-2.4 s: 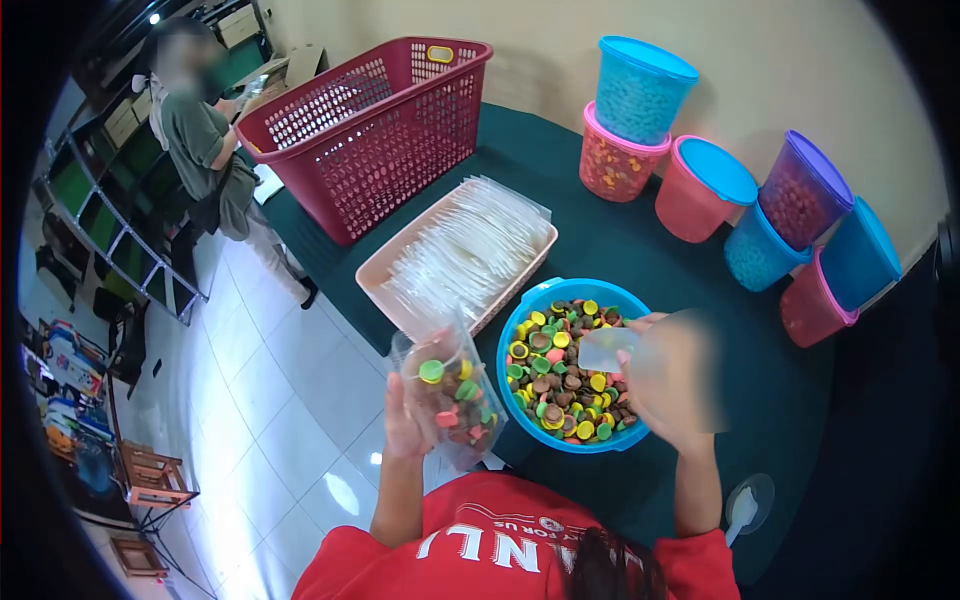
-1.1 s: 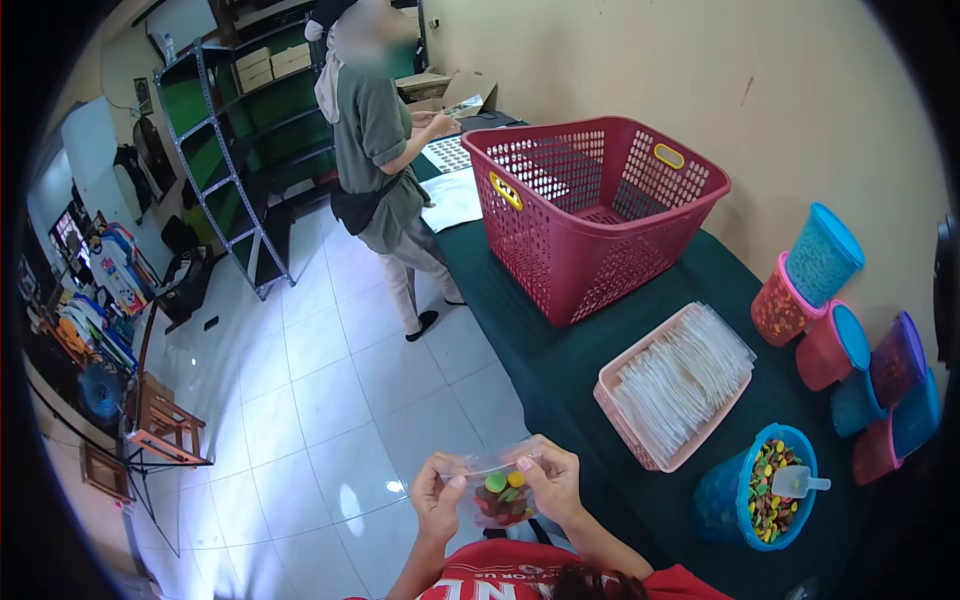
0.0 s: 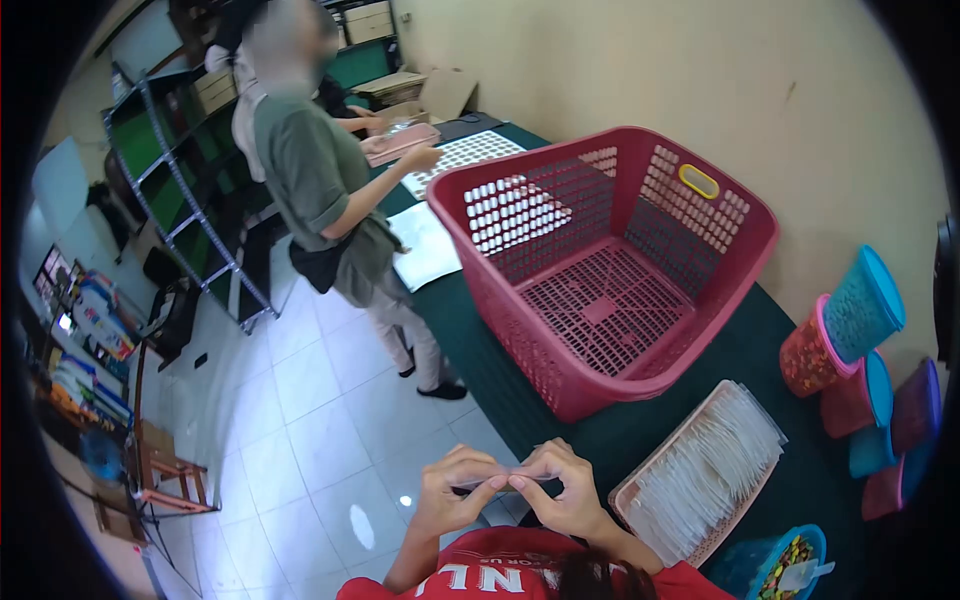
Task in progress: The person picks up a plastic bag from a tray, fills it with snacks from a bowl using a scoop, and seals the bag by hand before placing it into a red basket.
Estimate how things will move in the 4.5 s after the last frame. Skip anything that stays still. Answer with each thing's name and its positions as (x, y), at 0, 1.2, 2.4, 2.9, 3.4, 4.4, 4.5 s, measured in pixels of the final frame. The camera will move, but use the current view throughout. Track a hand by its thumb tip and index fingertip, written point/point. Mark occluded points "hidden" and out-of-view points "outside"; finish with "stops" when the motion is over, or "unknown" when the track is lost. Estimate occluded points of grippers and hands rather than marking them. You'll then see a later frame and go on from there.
clear plastic zip bag: (506, 484) (554, 266) hidden hidden hidden hidden hidden
clear plastic zip bag: hidden hidden hidden (709, 519) (786, 571) outside outside
left hand: (500, 476)/(499, 473) (441, 247)/(427, 192) (646, 542)/(646, 533) (715, 489)/(717, 482) (773, 563)/(786, 562) unknown
right hand: (516, 480)/(520, 477) (531, 488)/(540, 486) outside outside unknown

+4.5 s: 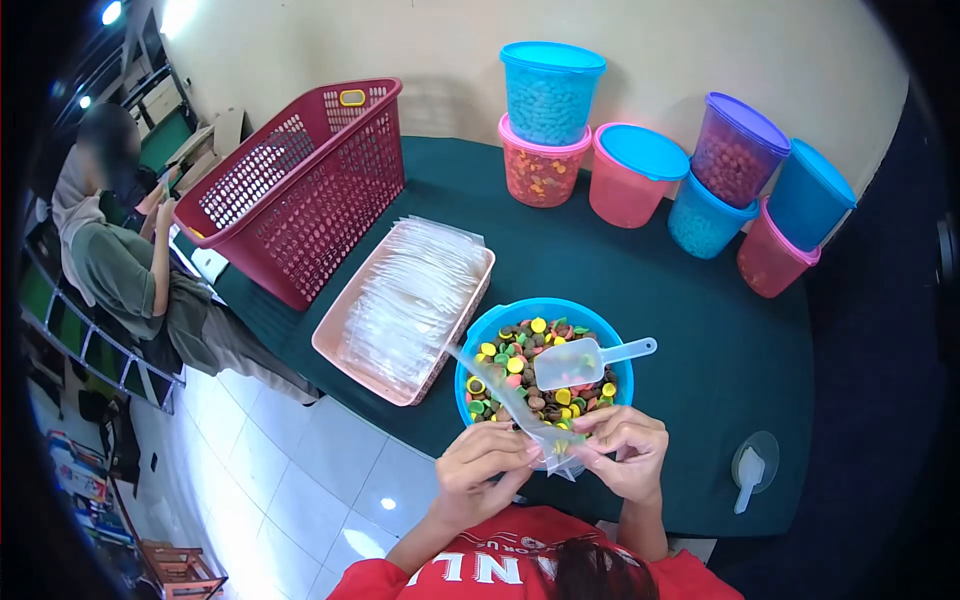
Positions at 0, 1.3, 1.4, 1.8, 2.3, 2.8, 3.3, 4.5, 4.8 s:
clear plastic zip bag: (521, 412) (502, 379) (494, 378) (479, 398) (449, 407) (459, 409) (420, 414) (448, 487) (445, 482)
translucent plastic scoop: (579, 361) (579, 361) (579, 361) (579, 361) (579, 361) (579, 361) (573, 361) (509, 386) (531, 303)
left hand: (541, 465)/(538, 458) (434, 346)/(418, 345) (436, 345)/(419, 349) (397, 361)/(389, 378) (481, 460)/(477, 356) (472, 457)/(481, 370) (431, 455)/(429, 385) (479, 520)/(438, 455) (479, 518)/(434, 451)
right hand: (564, 457)/(583, 455) (545, 424)/(539, 390) (543, 419)/(541, 380) (554, 412)/(550, 389) (498, 422)/(494, 369) (504, 414)/(507, 365) (580, 392)/(586, 334) (533, 389)/(527, 373) (551, 300)/(531, 296)

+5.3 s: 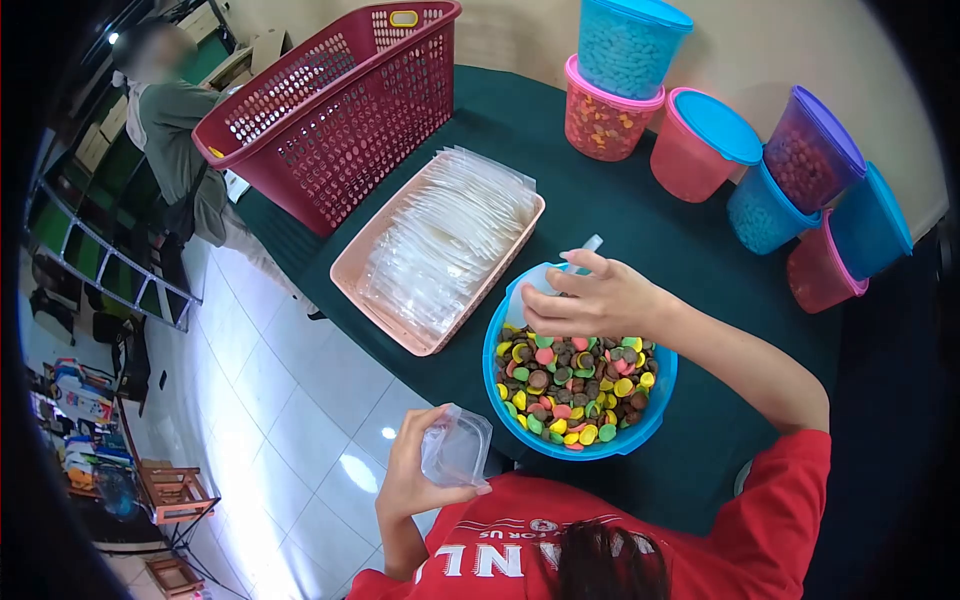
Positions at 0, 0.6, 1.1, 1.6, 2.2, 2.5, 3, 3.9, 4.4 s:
clear plastic zip bag: (454, 447) (461, 440) (465, 433) (475, 412) (541, 403) (535, 399) (490, 393) (486, 398) (485, 401)
translucent plastic scoop: (537, 291) (558, 290) (594, 354) (561, 368) (604, 378) (618, 367) (670, 367) (611, 368) (594, 350)
left hand: (485, 490)/(448, 410) (491, 483)/(454, 401) (496, 479)/(457, 390) (507, 453)/(466, 369) (567, 441)/(549, 354) (564, 439)/(545, 344) (519, 452)/(474, 348) (517, 457)/(469, 353) (519, 459)/(471, 357)
right hand: (554, 296)/(539, 309) (572, 299)/(535, 304) (618, 380)/(586, 335) (579, 408)/(582, 346) (628, 425)/(616, 357) (658, 386)/(658, 339) (699, 388)/(715, 349) (621, 398)/(636, 344) (603, 382)/(612, 322)

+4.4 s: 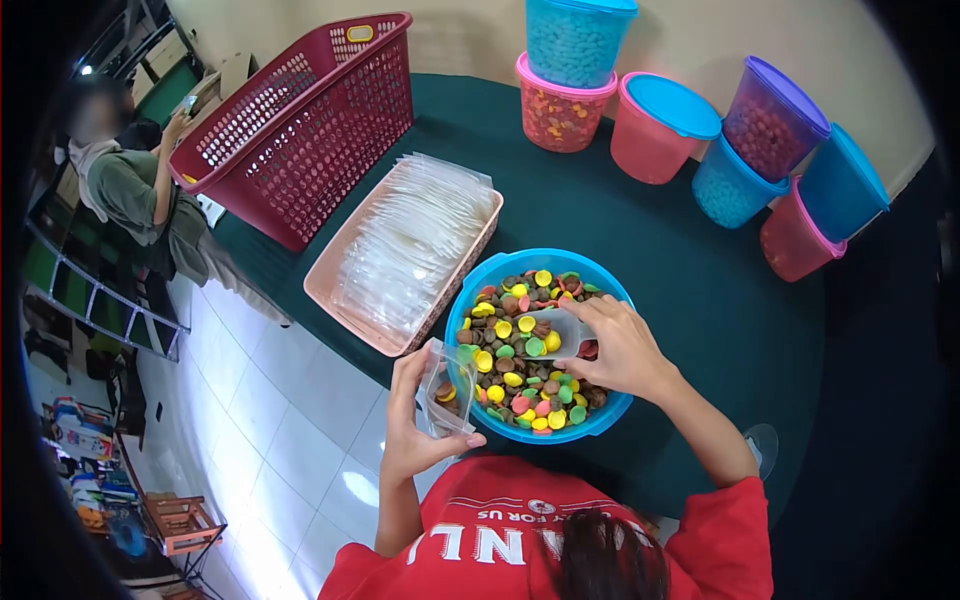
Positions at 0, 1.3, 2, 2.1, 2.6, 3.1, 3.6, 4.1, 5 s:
clear plastic zip bag: (447, 390) (490, 376) (484, 353) (485, 352) (506, 394) (414, 434) (342, 456) (300, 425) (276, 331)
translucent plastic scoop: (557, 334) (556, 346) (591, 341) (572, 358) (565, 349) stops
left hand: (487, 445)/(430, 349) (525, 428)/(483, 338) (523, 431)/(467, 339) (528, 439)/(460, 342) (472, 472)/(442, 417) (267, 459)/(275, 456) (215, 470)/(211, 457) (185, 394)/(186, 391) (161, 248)/(169, 246)
right hand: (566, 364)/(568, 304) (586, 385)/(578, 317) (623, 387)/(621, 315) (593, 390)/(604, 324) (509, 486)/(495, 414) (312, 462)/(309, 456) (211, 461)/(204, 444) (185, 387)/(183, 383) (179, 246)/(171, 237)

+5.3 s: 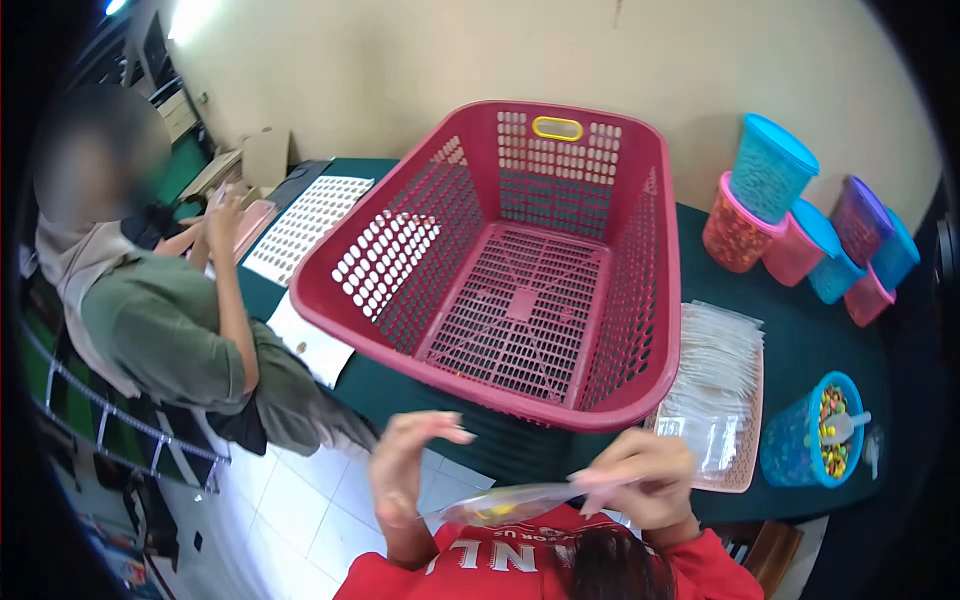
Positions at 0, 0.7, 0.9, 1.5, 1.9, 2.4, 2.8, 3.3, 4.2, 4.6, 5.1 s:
clear plastic zip bag: (510, 502) (549, 313) stops
clear plastic zip bag: hidden hidden hidden hidden (757, 446) (758, 471) (764, 509) (819, 504) (843, 460) (825, 472) (824, 469)
left hand: (378, 516)/(441, 425) (476, 464)/(510, 448) (509, 479)/(529, 471) (707, 476)/(708, 468) (732, 501)/(729, 492) (756, 511)/(764, 492) (744, 539)/(748, 533) (794, 547)/(791, 550) (809, 471)/(816, 459) (790, 469)/(792, 464) (796, 454)/(790, 459)
right hand: (589, 493)/(580, 476) (737, 436)/(751, 422) (718, 449)/(740, 437) (673, 457)/(688, 413) (667, 449)/(684, 421) (771, 490)/(777, 455) (758, 546)/(763, 521) (812, 522)/(814, 518) (859, 469)/(857, 453) (848, 477)/(847, 456) (846, 474)/(842, 456)

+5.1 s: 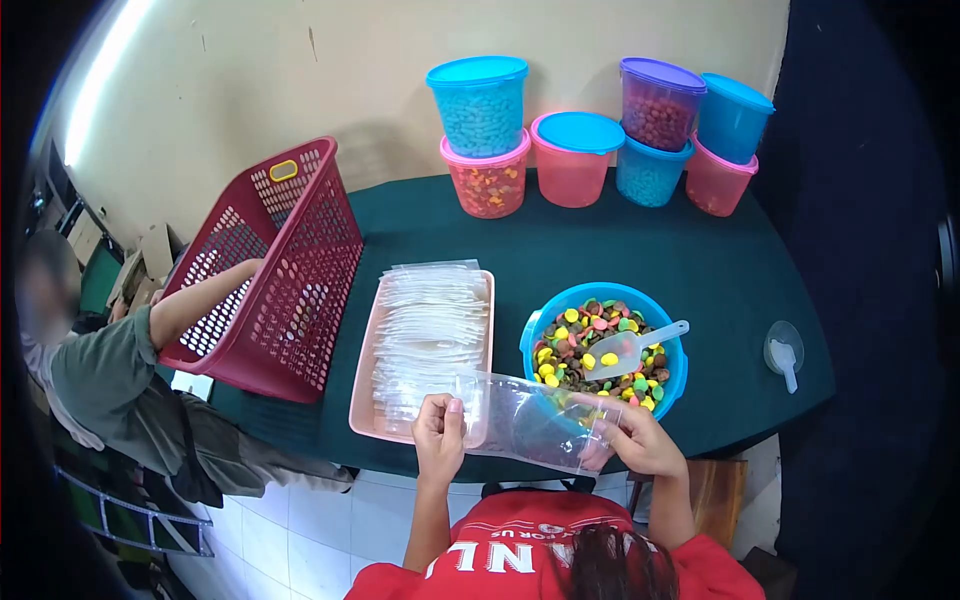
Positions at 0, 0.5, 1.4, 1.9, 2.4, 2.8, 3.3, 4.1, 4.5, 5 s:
clear plastic zip bag: (533, 421) (549, 417) (545, 365) (543, 364) (547, 379) (545, 390) (508, 391) (500, 394) (503, 409) (491, 394)
translucent plastic scoop: (621, 352) (621, 352) (621, 352) (621, 352) (621, 352) (621, 352) (621, 352) (617, 316) (577, 315) (559, 319)
left hand: (455, 402)/(456, 408) (474, 406)/(467, 423) (476, 369)/(467, 369) (467, 349)/(466, 357) (543, 391)/(461, 321) (585, 441)/(562, 339) (538, 441)/(503, 354) (520, 446)/(501, 359) (494, 432)/(514, 370) (458, 380)/(502, 341)
right hand: (598, 427)/(576, 400) (615, 413)/(587, 383) (606, 352)/(594, 325) (609, 354)/(595, 326) (605, 362)/(589, 333) (583, 383)/(562, 350) (678, 336)/(678, 313) (630, 324)/(619, 306) (598, 318)/(588, 307) (591, 320)/(582, 311)

